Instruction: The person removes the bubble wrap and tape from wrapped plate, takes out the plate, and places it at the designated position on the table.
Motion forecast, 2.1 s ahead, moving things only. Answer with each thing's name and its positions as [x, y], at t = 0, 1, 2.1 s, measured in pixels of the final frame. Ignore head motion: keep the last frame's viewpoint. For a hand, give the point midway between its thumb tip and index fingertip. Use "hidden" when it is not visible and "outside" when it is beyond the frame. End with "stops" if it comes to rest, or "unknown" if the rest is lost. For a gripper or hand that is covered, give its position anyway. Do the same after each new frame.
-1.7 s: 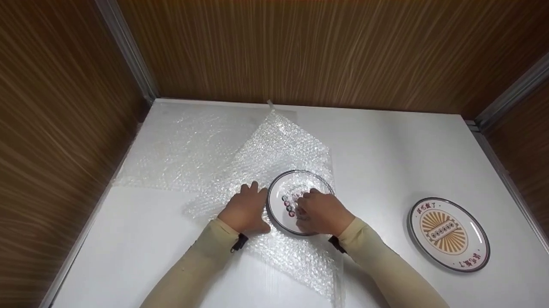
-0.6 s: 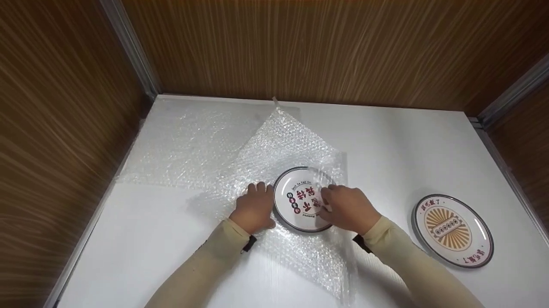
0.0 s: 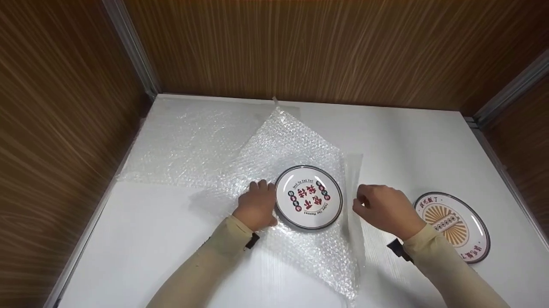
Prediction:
right hand: [366, 202] [385, 212] [386, 216]

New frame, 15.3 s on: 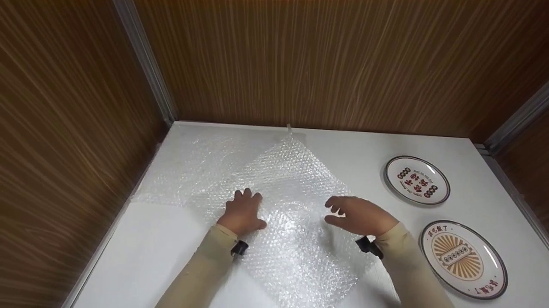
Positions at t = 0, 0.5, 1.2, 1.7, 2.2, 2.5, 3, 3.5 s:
left hand: [267, 211] [249, 184] [226, 187] [233, 186] [234, 185] [235, 186] [241, 186] [246, 181]
right hand: [330, 212] [323, 220] [329, 226] [325, 222] stops

